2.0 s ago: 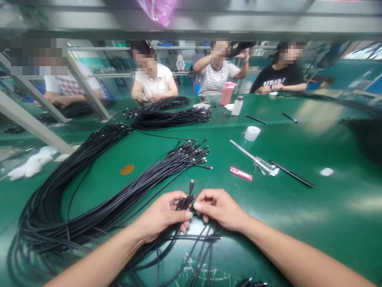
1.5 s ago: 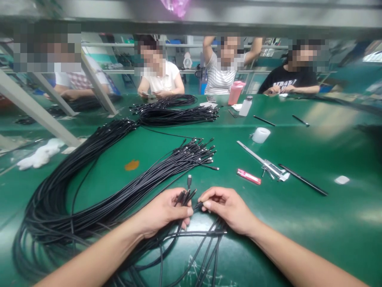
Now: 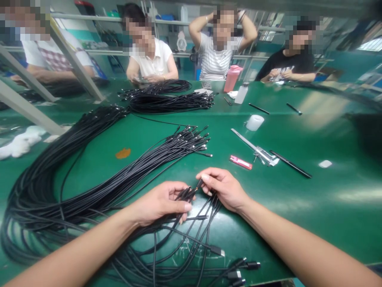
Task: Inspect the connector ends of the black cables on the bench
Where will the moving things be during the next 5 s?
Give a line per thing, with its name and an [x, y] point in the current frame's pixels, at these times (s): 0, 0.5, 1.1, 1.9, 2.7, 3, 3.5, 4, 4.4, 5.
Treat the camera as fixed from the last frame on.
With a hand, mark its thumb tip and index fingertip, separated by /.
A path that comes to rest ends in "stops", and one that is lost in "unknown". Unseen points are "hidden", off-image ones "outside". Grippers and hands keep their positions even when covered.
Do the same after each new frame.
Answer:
left hand: [195, 209]/[193, 201] [192, 200]/[190, 194] [191, 199]/[190, 191] [189, 216]/[190, 200] [186, 221]/[183, 208] [185, 217]/[186, 206] [186, 215]/[187, 204] [187, 207]/[189, 198] [188, 207]/[186, 200] [183, 214]/[194, 198]
right hand: [202, 177]/[197, 178] [203, 170]/[209, 183] [206, 168]/[209, 184] [193, 208]/[193, 197] [192, 202]/[193, 195] [193, 199]/[199, 199] [193, 196]/[202, 202] [193, 193]/[194, 189] [193, 188]/[200, 200] [191, 194]/[189, 189]

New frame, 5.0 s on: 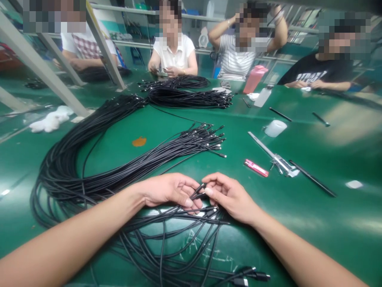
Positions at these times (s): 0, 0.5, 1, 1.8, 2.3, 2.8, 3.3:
bunch of black cables: [197, 195] [199, 202] [198, 195] [198, 197] [197, 197] [201, 216] [201, 220]
left hand: [196, 209]/[206, 196] [196, 215]/[202, 200] [199, 195]/[201, 191] [197, 203]/[201, 185] [198, 201]/[199, 191] [198, 229]/[210, 209] outside/[196, 227]
right hand: [205, 191]/[203, 186] [205, 195]/[203, 197] [208, 191]/[206, 193] [206, 193]/[207, 191] [206, 194]/[200, 189] [217, 173]/[214, 177] [214, 180]/[210, 183]

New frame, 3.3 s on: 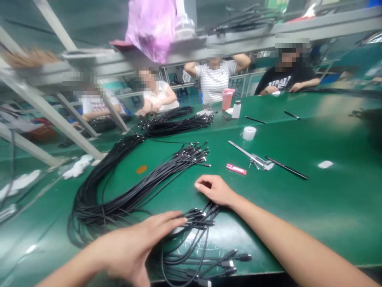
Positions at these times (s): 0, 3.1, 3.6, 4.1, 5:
bunch of black cables: [191, 218] [173, 235] stops
left hand: outside/[184, 221] [162, 193]/[160, 177] unknown

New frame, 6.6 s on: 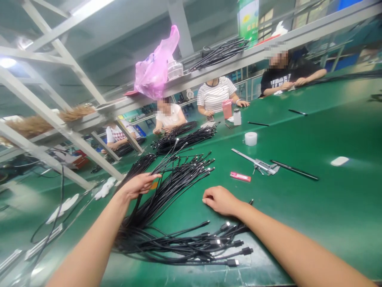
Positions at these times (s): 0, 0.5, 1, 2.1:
bunch of black cables: [147, 180] [127, 176] [151, 168] [156, 159]
left hand: [158, 173]/[160, 176] [141, 169]/[132, 177] [166, 166]/[162, 164] [177, 151]/[170, 155]

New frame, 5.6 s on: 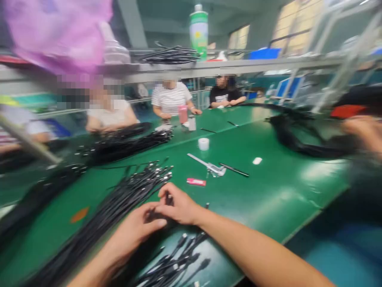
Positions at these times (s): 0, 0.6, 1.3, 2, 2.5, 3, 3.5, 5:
bunch of black cables: [156, 214] [147, 223] [153, 249] [156, 252] [159, 240] [150, 236] [152, 233] [142, 246]
left hand: [170, 217]/[170, 207] [160, 228]/[163, 227] [154, 239]/[165, 233] [154, 240]/[164, 244] [159, 239]/[156, 253] [157, 237]/[158, 243] [161, 233]/[159, 240] [146, 246]/[151, 233]
right hand: [150, 213]/[155, 200] [148, 220]/[155, 186] [140, 251]/[124, 239] [139, 254]/[122, 243] [149, 240]/[131, 230] [158, 239]/[136, 227] [156, 235]/[140, 224] [141, 252]/[135, 247]

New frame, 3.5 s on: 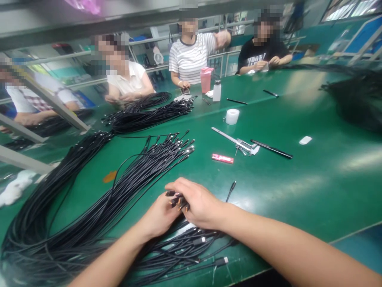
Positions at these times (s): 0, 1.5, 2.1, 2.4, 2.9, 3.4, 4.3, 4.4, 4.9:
bunch of black cables: [178, 202] [170, 215] [174, 218] [177, 222] [180, 222] [176, 213] [162, 190] [163, 188] [166, 187]
left hand: [187, 203]/[185, 209] [173, 214]/[179, 203] [179, 219]/[171, 182] [183, 224]/[191, 211] [181, 214]/[179, 219] [182, 215]/[187, 216] [177, 196]/[180, 192] [177, 194]/[179, 189] [179, 195]/[180, 193]
right hand: [182, 204]/[165, 192] [171, 223]/[165, 218] [172, 225]/[163, 216] [172, 229]/[164, 229] [177, 229]/[166, 227] [172, 220]/[163, 217] [180, 183]/[176, 177] [183, 179]/[176, 175] [182, 177]/[177, 177]

